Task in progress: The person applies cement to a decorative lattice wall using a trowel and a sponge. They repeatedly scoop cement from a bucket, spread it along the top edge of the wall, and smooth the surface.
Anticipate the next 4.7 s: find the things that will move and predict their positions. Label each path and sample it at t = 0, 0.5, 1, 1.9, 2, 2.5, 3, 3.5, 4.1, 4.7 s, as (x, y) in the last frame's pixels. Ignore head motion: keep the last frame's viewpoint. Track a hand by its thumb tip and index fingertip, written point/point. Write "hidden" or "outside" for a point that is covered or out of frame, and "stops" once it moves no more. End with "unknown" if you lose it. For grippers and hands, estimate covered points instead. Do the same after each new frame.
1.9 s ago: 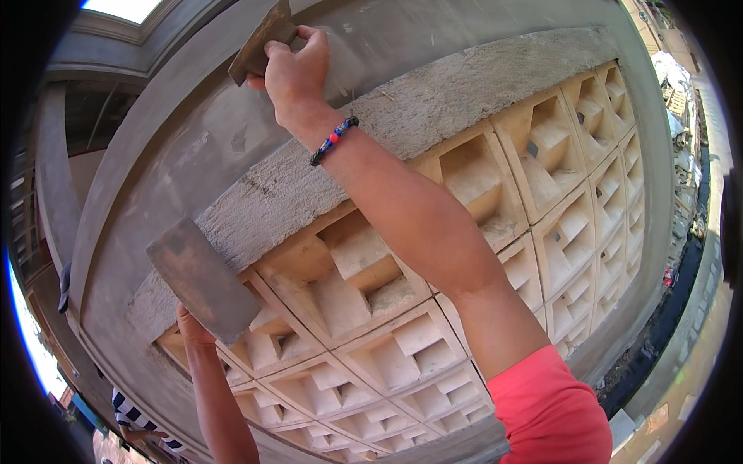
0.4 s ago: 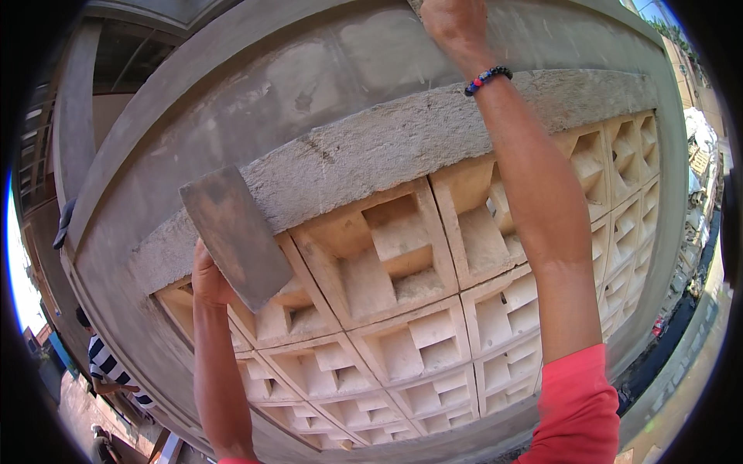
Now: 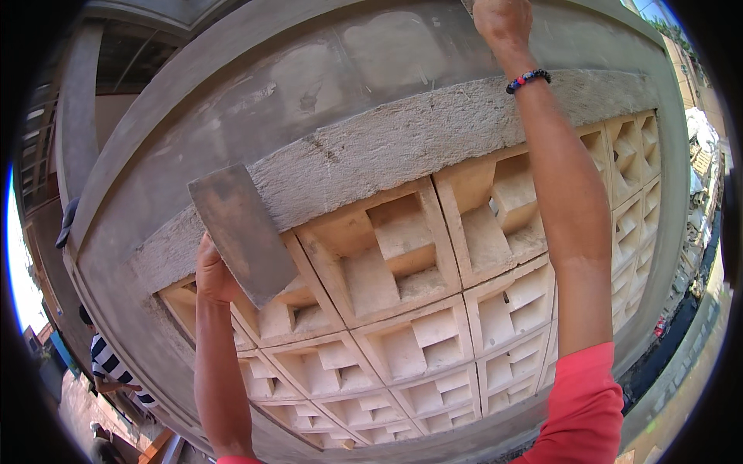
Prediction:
large rectangular plastering float: (241, 234) (240, 232) (242, 234) (229, 240) (231, 238) (225, 241) (224, 240) (232, 236) (235, 235) (242, 234)
small rectangular finishing trowel: (468, 6) (425, 16) (369, 5) (389, 9) (391, 5) (424, 8) outside (462, 8) (526, 33) (515, 7)
left hand: (225, 233)/(234, 215) (223, 229)/(235, 212) (224, 230)/(233, 213) (214, 242)/(222, 225) (213, 242)/(222, 225) (208, 245)/(216, 229) (212, 241)/(220, 223) (215, 236)/(227, 220) (217, 235)/(228, 216) (225, 233)/(231, 213)
right hand: outside outside outside outside outside outside outside outside (546, 34)/(536, 17) (532, 8)/outside

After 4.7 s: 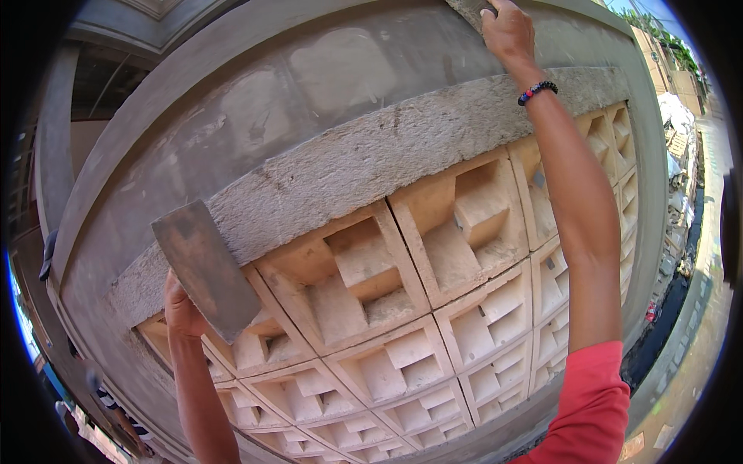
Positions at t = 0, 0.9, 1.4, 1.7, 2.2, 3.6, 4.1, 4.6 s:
large rectangular plastering float: (207, 270) (200, 268) (200, 273) (201, 272) (202, 272) (217, 259) (245, 367) outside
small rectangular finishing trowel: (469, 12) (430, 23) (433, 28) (435, 31) (365, 26) (342, 74) (467, 412) outside
left hand: (189, 270)/(195, 249) (184, 270)/(191, 252) (186, 272)/(193, 252) (185, 273)/(192, 254) (187, 274)/(192, 254) (195, 260)/(203, 234) (227, 388)/(223, 345) outside
right hand: (487, 11)/outside (453, 4)/outside outside (456, 13)/outside (398, 5)/outside (367, 80)/(378, 55) (479, 414)/(479, 395) (479, 460)/(473, 451)

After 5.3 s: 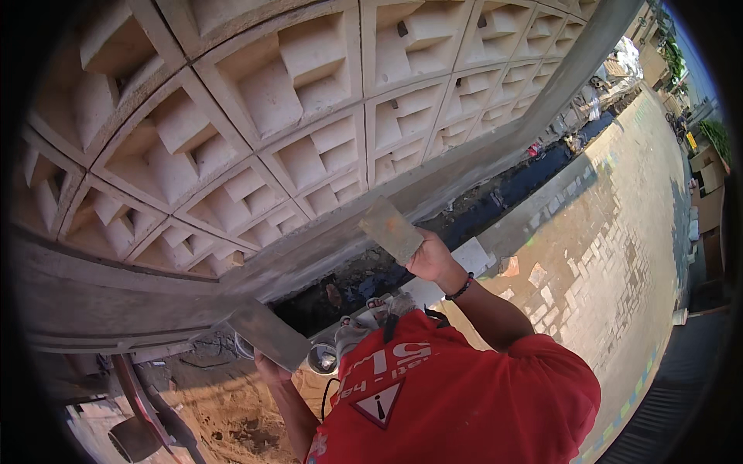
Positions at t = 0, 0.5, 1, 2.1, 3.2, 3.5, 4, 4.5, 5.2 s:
large rectangular plastering float: (269, 335) (297, 406) (355, 425) (401, 439) (299, 365) (304, 298) (208, 124) (200, 67) (231, 34)
small rectangular finishing trowel: (391, 230) (340, 287) (349, 346) (327, 336) (481, 332) (464, 322) (463, 327) (467, 359) (564, 152)
left hand: (258, 341)/(265, 326) (295, 417)/(291, 405) (354, 431)/(349, 424) (400, 445)/(397, 439) (303, 373)/(285, 362) (304, 315)/(281, 286) (193, 118)/(192, 63) (182, 70)/(194, 25) (214, 50)/(216, 7)
right hand: (409, 226)/(394, 225) (347, 277)/(336, 279) (345, 348)/(340, 342) (320, 337)/(319, 333) (483, 333)/(485, 335) (465, 326)/(466, 323) (465, 326)/(465, 329) (471, 358)/(468, 356) (563, 167)/(569, 151)

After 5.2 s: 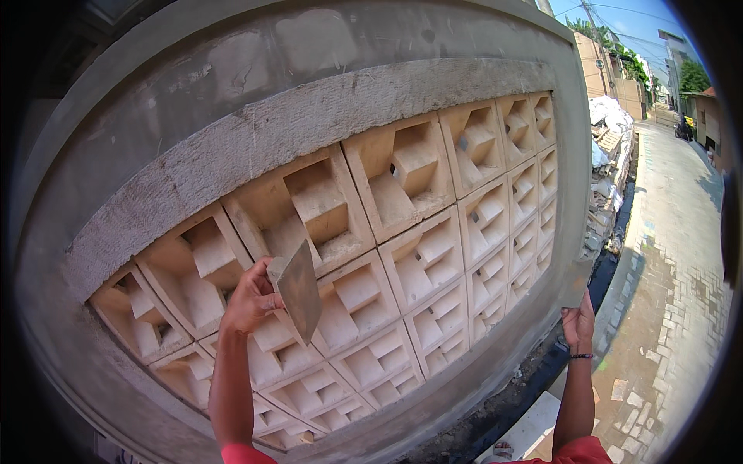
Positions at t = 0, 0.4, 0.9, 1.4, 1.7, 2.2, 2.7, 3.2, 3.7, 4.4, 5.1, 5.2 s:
small rectangular finishing trowel: (575, 284) (466, 69) (400, 3) (412, 19) (419, 11) (419, 6) (451, 10) (282, 6) (410, 14) (451, 16) (422, 11) (467, 14)
left hand: (291, 302)/(285, 266) (284, 298)/(274, 268) (286, 298)/(274, 269) (287, 297)/(275, 274) (285, 302)/(271, 274) (285, 302)/(272, 274) (284, 303)/(271, 275) (288, 294)/(274, 268) (287, 302)/(271, 275) stops
right hand: (577, 298)/(580, 279) (483, 74)/(477, 64) outside (426, 12)/(435, 0) (430, 5)/outside outside (469, 3)/outside (315, 1)/outside outside (463, 4)/outside outside (466, 3)/outside

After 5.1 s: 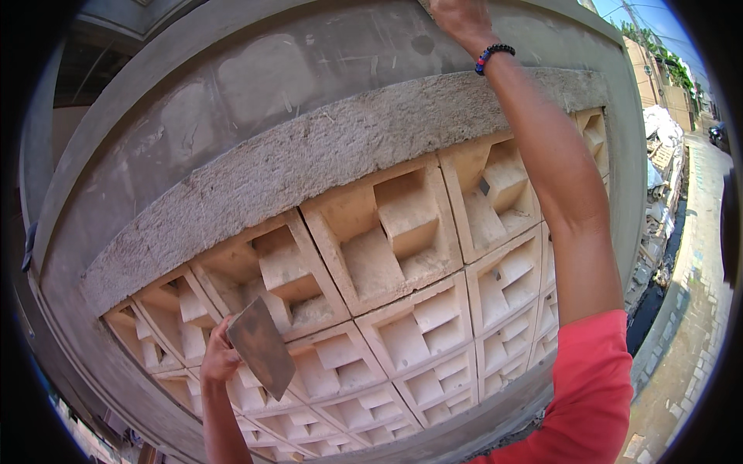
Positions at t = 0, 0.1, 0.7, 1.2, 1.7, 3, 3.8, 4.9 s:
large rectangular plastering float: (261, 347) (262, 344) (260, 345) (265, 345) (274, 344) (290, 333) outside outside
small rectangular finishing trowel: (426, 7) (491, 7) (474, 7) (458, 8) (215, 63) (101, 150) (344, 434) outside
left hand: (258, 351)/(249, 321) (260, 349)/(249, 319) (260, 346)/(251, 318) (261, 350)/(252, 320) (263, 350)/(261, 317) (283, 343)/(283, 310) outside outside
right hand: outside outside outside outside (218, 36)/(227, 31) (92, 140)/(87, 115) (342, 430)/(335, 409) outside

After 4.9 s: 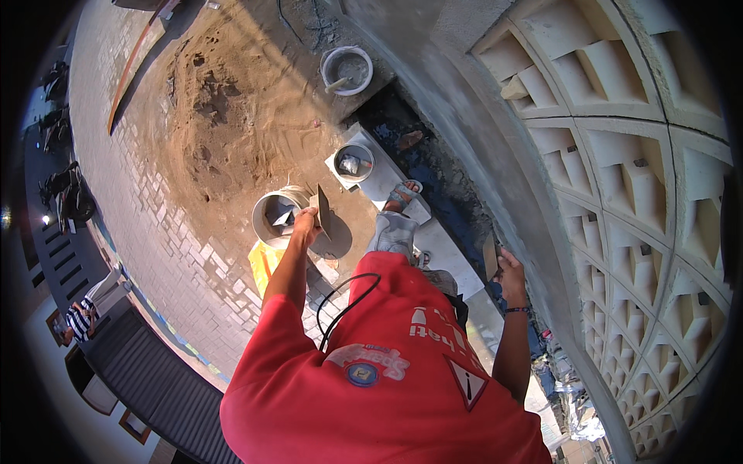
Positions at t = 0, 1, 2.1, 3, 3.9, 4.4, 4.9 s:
large rectangular plastering float: (322, 212) (364, 180) (416, 289) (423, 286) (433, 268) (436, 264) (446, 264)
small rectangular finishing trowel: (491, 255) (368, 320) (345, 323) (384, 340) (443, 282) (443, 270) (446, 288)
left hand: (314, 206)/(316, 209) (354, 180)/(363, 182) (412, 289)/(419, 293) (420, 286)/(426, 285) (430, 266)/(433, 263) (432, 261)/(435, 257) (389, 250)/(388, 244)
right hand: (499, 259)/(498, 250) (362, 324)/(362, 325) (333, 320)/(337, 320) (377, 341)/(383, 339) (441, 287)/(443, 281) (441, 275)/(444, 270) (434, 295)/(437, 291)

